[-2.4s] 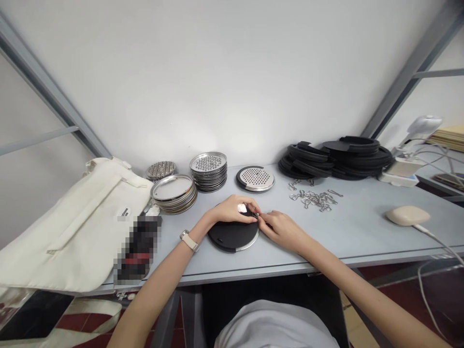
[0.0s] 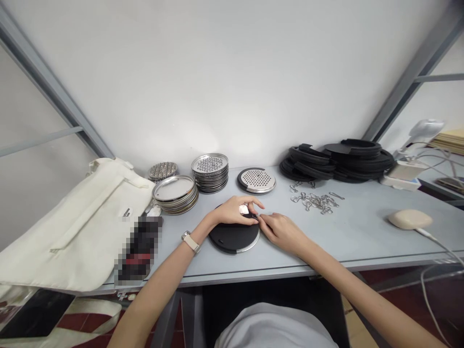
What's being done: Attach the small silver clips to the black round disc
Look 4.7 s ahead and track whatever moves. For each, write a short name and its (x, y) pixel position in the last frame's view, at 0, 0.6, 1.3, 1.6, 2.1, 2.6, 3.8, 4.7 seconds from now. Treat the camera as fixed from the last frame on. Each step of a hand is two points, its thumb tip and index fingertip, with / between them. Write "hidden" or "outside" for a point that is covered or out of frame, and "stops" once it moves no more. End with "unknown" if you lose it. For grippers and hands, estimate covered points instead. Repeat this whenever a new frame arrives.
left hand: (257, 223)/(264, 209) (258, 223)/(266, 207) (257, 223)/(263, 213) (258, 223)/(263, 213) (258, 224)/(264, 215) stops

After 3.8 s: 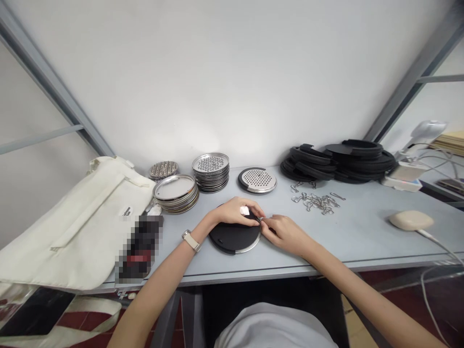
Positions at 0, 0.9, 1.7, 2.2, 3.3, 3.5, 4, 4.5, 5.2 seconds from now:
left hand: (259, 226)/(265, 217) (260, 227)/(265, 218) (260, 226)/(267, 214) (259, 225)/(266, 212) (260, 225)/(267, 213) (260, 225)/(267, 214) (259, 225)/(266, 214) (260, 224)/(267, 213) (259, 211)/(259, 210)

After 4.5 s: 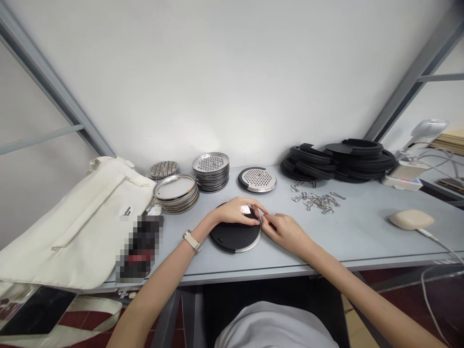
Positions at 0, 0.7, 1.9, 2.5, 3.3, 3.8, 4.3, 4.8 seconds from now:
left hand: (260, 223)/(267, 213) (259, 211)/(259, 209) (260, 217)/(260, 208) (256, 224)/(258, 217) (256, 224)/(256, 216) (256, 224)/(257, 217) (255, 224)/(256, 218) (260, 220)/(259, 218)
right hand: (262, 220)/(269, 232) (262, 220)/(267, 231) (263, 220)/(264, 226) (263, 221)/(263, 228) (263, 220)/(264, 226) (261, 221)/(262, 219) (263, 223)/(265, 226) (262, 222)/(264, 224)

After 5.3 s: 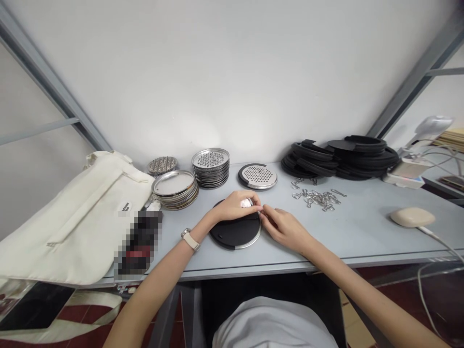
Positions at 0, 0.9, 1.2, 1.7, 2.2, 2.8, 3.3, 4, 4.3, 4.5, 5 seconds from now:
left hand: (263, 209)/(260, 209) (261, 211)/(259, 211) (259, 210)/(257, 210) (255, 221)/(260, 210) (255, 218)/(259, 211) (256, 218)/(258, 213) (257, 219)/(257, 213) (255, 218)/(258, 212) (257, 221)/(260, 211) stops

